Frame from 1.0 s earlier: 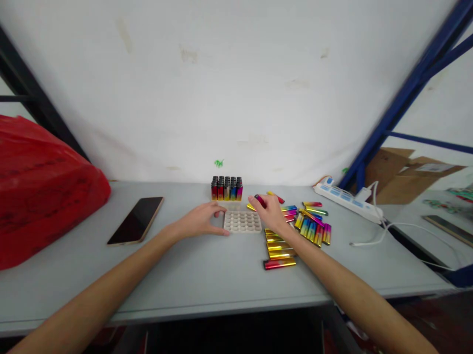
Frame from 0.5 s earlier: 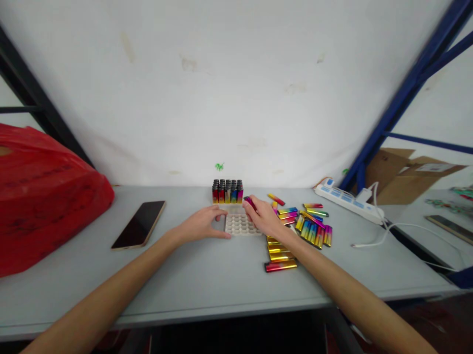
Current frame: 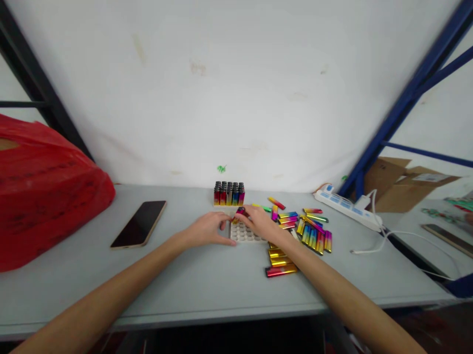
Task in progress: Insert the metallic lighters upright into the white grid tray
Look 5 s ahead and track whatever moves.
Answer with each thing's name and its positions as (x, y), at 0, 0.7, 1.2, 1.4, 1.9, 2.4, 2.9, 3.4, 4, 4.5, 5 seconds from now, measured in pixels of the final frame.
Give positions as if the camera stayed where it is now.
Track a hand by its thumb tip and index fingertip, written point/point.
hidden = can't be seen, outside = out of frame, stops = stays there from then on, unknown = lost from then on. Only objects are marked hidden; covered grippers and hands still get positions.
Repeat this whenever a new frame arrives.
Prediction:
green and gold metallic lighter: (266, 208) (266, 208) (266, 208) (266, 208) (261, 207) (262, 200) (258, 208) (256, 209) (255, 211) (242, 219) (232, 213)
left hand: (237, 247)/(234, 224) (232, 241)/(230, 224) (231, 240)/(229, 223) (231, 240)/(230, 224) (231, 241)/(229, 224) (232, 241)/(229, 224) (231, 241)/(230, 223) (231, 241)/(230, 224) (232, 241)/(230, 225) (232, 241)/(229, 225) (232, 241)/(224, 227)
right hand: (233, 215)/(240, 219) (276, 187)/(276, 203) (279, 187)/(282, 203) (274, 190)/(279, 205) (262, 211)/(262, 206) (267, 200)/(262, 197) (259, 198)/(258, 200) (252, 199)/(254, 215) (252, 200)/(250, 221) (237, 213)/(237, 211) (230, 217)/(238, 217)

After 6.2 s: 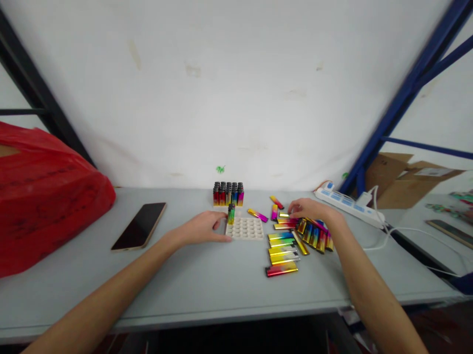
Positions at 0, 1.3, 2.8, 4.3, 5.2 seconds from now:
blue and gold metallic lighter: (287, 214) (259, 209) (232, 212) stops
red and gold metallic lighter: (277, 203) (277, 203) (275, 200) (256, 204) (236, 218)
right hand: (292, 216)/(289, 214) (251, 207)/(259, 219) (276, 200)/(277, 200) (248, 204)/(254, 213) (232, 222)/(234, 220)

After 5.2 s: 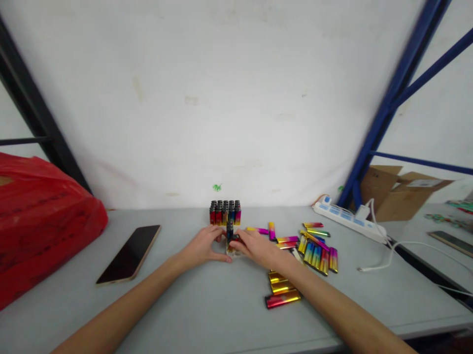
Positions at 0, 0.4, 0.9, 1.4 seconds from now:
purple and gold metallic lighter: (272, 231) (269, 229) (267, 227) (263, 215)
right hand: (230, 245)/(231, 241) (252, 221)/(257, 224) (270, 231)/(267, 221) (262, 211)/(260, 213)

